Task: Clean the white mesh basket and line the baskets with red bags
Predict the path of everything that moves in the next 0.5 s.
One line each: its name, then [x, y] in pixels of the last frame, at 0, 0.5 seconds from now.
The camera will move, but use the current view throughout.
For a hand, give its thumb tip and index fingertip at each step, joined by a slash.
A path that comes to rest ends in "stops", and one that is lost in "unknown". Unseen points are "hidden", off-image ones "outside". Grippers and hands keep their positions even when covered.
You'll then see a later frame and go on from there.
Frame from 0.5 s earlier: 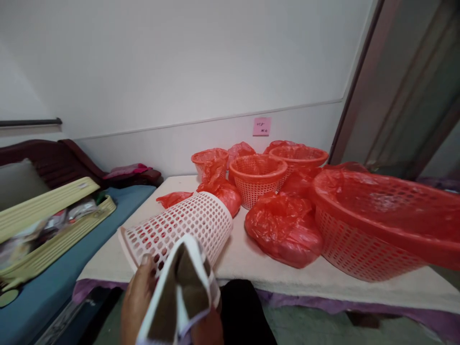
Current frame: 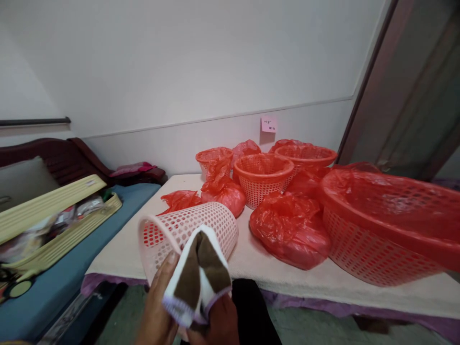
brown and white striped cloth: [198, 273] [225, 241]
right hand: [200, 310]/[202, 277] [218, 280]/[211, 258]

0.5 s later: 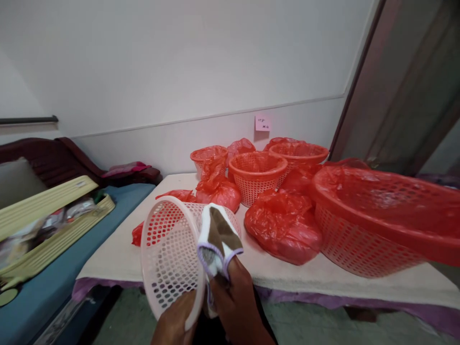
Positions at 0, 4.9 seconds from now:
white mesh basket: [183, 254] [185, 265]
brown and white striped cloth: [218, 240] [232, 246]
left hand: [199, 308]/[208, 294] [168, 276]/[169, 273]
right hand: [212, 279]/[205, 257] [226, 275]/[225, 272]

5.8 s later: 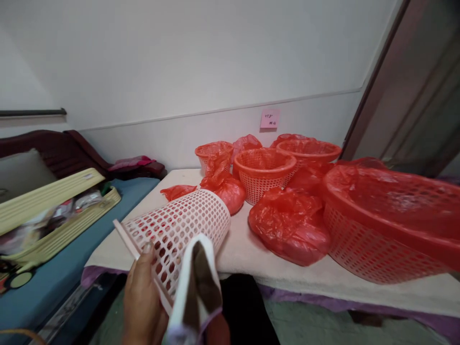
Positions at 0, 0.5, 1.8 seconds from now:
brown and white striped cloth: [195, 287] hidden [198, 271]

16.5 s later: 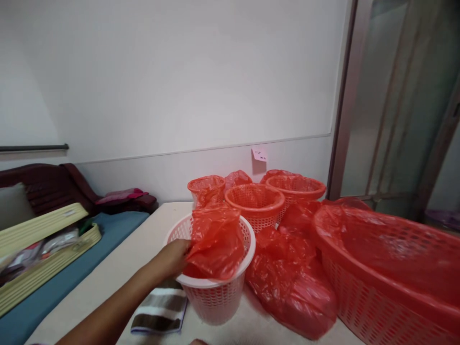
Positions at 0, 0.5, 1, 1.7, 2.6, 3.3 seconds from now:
red plastic bag: [215, 243] [216, 239] [217, 238] [203, 234] [199, 234] [198, 233]
left hand: [193, 256]/[198, 258] [186, 256]/[191, 261] [189, 256]/[191, 260] [186, 257]/[190, 237] [175, 246]/[179, 245] [154, 260]/[156, 263]

